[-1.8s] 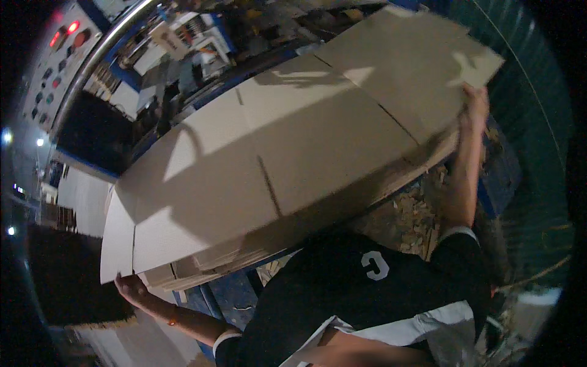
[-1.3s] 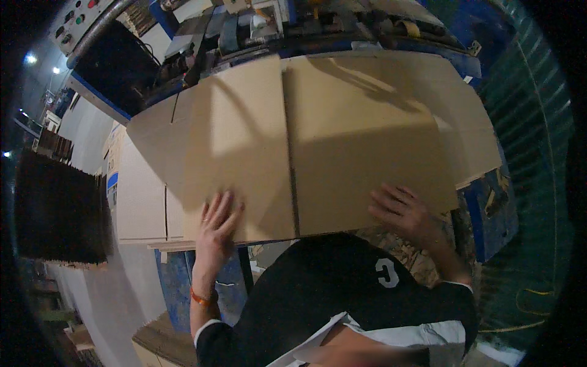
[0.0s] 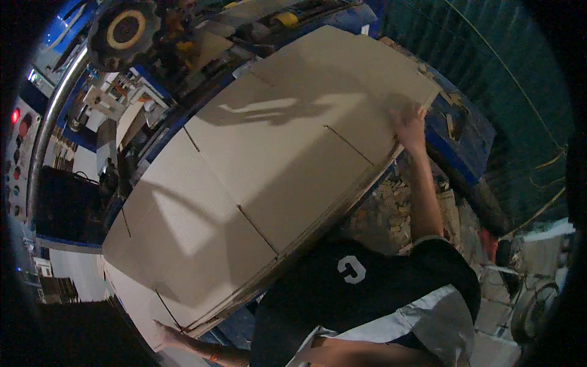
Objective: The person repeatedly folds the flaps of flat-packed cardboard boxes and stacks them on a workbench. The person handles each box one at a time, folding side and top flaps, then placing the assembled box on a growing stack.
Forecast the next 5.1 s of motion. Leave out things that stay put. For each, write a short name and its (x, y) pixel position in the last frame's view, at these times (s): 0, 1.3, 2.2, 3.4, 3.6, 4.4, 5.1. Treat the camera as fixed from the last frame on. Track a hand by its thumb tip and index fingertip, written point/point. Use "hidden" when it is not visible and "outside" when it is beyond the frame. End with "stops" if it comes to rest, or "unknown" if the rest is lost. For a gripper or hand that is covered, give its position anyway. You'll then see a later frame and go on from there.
flat cardboard box blank: (257, 165) (240, 199) (195, 122) hidden hidden hidden hidden
flat cardboard box blank: hidden (376, 94) (376, 94) (235, 194) (225, 224) (219, 182) (175, 101)
left hand: (152, 313)/(143, 322) (221, 295)/(222, 274) (161, 201)/(147, 183) (141, 331)/(137, 325) (154, 344)/(151, 340) (197, 284)/(189, 263) (144, 280)/(123, 290)
right hand: (389, 109)/(412, 97) (352, 217)/(330, 218) (256, 121)/(247, 102) (422, 69)/(423, 61) (434, 111)/(440, 89) (329, 172)/(308, 147) (363, 103)/(367, 78)

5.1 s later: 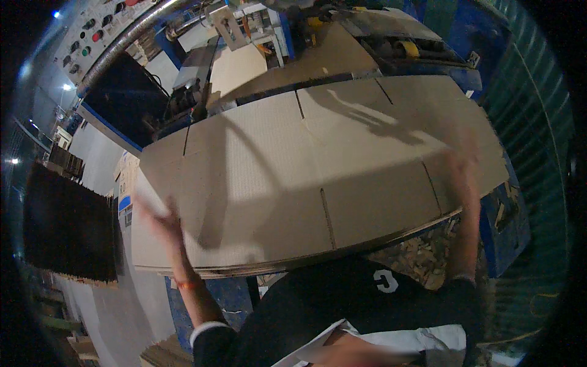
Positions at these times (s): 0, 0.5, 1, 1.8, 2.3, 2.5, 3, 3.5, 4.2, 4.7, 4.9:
flat cardboard box blank: (312, 170) (321, 172) (313, 153) (314, 175) (304, 109) (302, 94) (288, 52) hidden hidden hidden hidden
flat cardboard box blank: hidden hidden (325, 195) (325, 195) (325, 195) (325, 195) (328, 176) (298, 184) (313, 168) (296, 95) (283, 76)
left hand: (169, 201)/(142, 199) (125, 252)/(117, 259) (110, 228)/(109, 219) (249, 254)/(260, 234) (240, 173)/(241, 147) (225, 138)/(221, 112) (161, 246)/(148, 250) (161, 250)/(154, 241) (241, 237)/(249, 214) (243, 137)/(232, 112) (229, 167)/(208, 139)
right hand: (447, 158)/(459, 140) (482, 164)/(493, 159) (511, 149)/(513, 143) (392, 247)/(380, 231) (368, 159)/(360, 128) (364, 128)/(366, 99) (506, 183)/(510, 178) (413, 237)/(405, 224) (374, 229)/(362, 198) (341, 129)/(341, 104) (367, 133)/(361, 105)

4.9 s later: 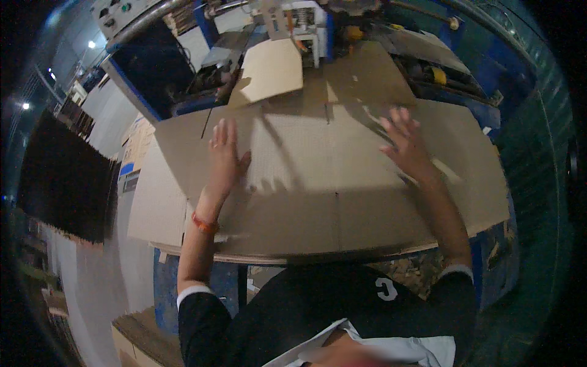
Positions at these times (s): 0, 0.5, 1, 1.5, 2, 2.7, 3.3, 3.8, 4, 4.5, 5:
flat cardboard box blank: (321, 179) (321, 179) (321, 170) (326, 187) (324, 175) (339, 170) (340, 166) (341, 172) (334, 171) (332, 174) (328, 152)
left hand: (245, 153)/(231, 121) (176, 210)/(151, 214) (166, 207)/(145, 209) (150, 216)/(144, 205) (239, 234)/(254, 214) (268, 209)/(261, 186) (287, 167)/(284, 165) (288, 163)/(284, 164) (282, 184)/(274, 175) (239, 230)/(245, 194) (243, 204)/(255, 179)
right hand: (386, 147)/(385, 119) (475, 204)/(485, 195) (515, 208)/(512, 199) (477, 256)/(489, 237) (377, 261)/(372, 235) (436, 142)/(440, 136) (415, 135)/(414, 138) (413, 133)/(410, 139) (406, 140)/(407, 141) (426, 149)/(429, 140) (407, 228)/(408, 186)

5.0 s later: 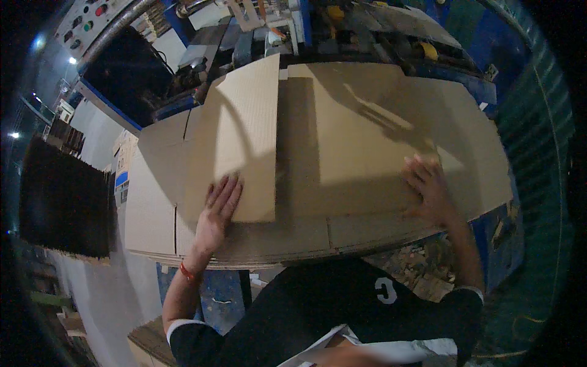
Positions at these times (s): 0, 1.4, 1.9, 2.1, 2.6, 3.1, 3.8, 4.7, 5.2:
flat cardboard box blank: (316, 234) (274, 178) (315, 200) (329, 181) (314, 149) (313, 84) hidden hidden hidden
flat cardboard box blank: hidden hidden hidden (485, 170) (485, 170) (485, 170) (365, 170) (325, 179) (310, 171)
left hand: (232, 209)/(241, 182) (121, 229)/(107, 227) (150, 249)/(146, 238) (226, 251)/(224, 230) (233, 226)/(245, 200) (235, 127)/(238, 103) (149, 229)/(138, 241) (145, 246)/(140, 237) (219, 242)/(228, 225)
right hand: (406, 217)/(405, 172) (498, 192)/(496, 184) (507, 243)/(523, 236) (413, 252)/(405, 250) (399, 217)/(394, 187) (368, 127)/(366, 99) (476, 202)/(483, 208) (465, 232)/(474, 217) (385, 254)/(384, 230)

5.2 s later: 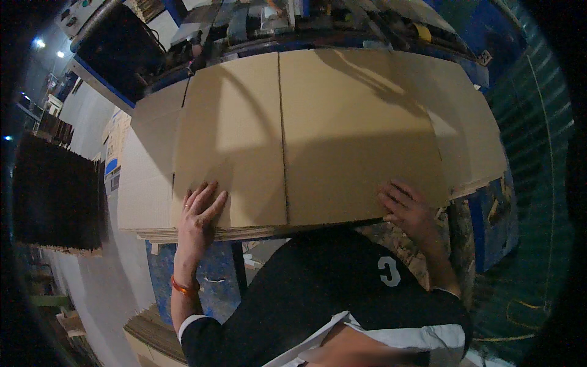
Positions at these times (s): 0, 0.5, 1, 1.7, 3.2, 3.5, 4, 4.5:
flat cardboard box blank: (307, 138) (324, 136) (333, 131) (366, 128) (322, 118) (311, 112) (308, 87) (290, 26)
left hand: (215, 214)/(225, 194) (238, 240)/(244, 221) (255, 163)/(249, 145) (273, 127)/(268, 125) (209, 196)/(213, 163) (229, 195)/(243, 170) (225, 163)/(234, 134) (225, 115)/(207, 85)
right hand: (386, 221)/(384, 196) (378, 205)/(377, 169) (419, 89)/(417, 89) (399, 91)/(400, 97) (421, 97)/(429, 86) (417, 196)/(419, 158) (426, 152)/(420, 120) (412, 112)/(412, 92)

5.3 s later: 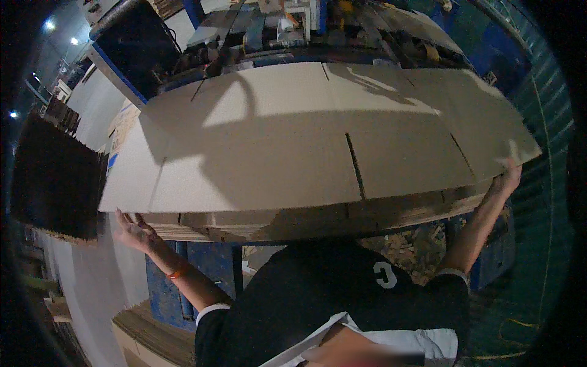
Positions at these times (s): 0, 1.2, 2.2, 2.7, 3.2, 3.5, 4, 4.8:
flat cardboard box blank: (321, 138) (319, 99) hidden hidden hidden hidden hidden hidden
flat cardboard box blank: hidden (320, 186) (319, 143) (322, 153) (317, 150) (319, 134) (303, 85) hidden
flat cardboard box blank: hidden hidden hidden hidden (469, 146) (469, 146) (469, 146) (297, 152)
left hand: (119, 211)/(115, 211) (235, 156)/(245, 128) (129, 199)/(121, 208) (135, 204)/(132, 197) (239, 217)/(250, 198) (240, 194)/(252, 173) (257, 117)/(256, 89) (163, 205)/(141, 215)
right hand: (509, 153)/(515, 147) (396, 160)/(396, 126) (488, 174)/(494, 174) (515, 193)/(529, 182) (385, 230)/(375, 220) (389, 213)/(388, 180) (376, 125)/(375, 102) (483, 175)/(485, 170)

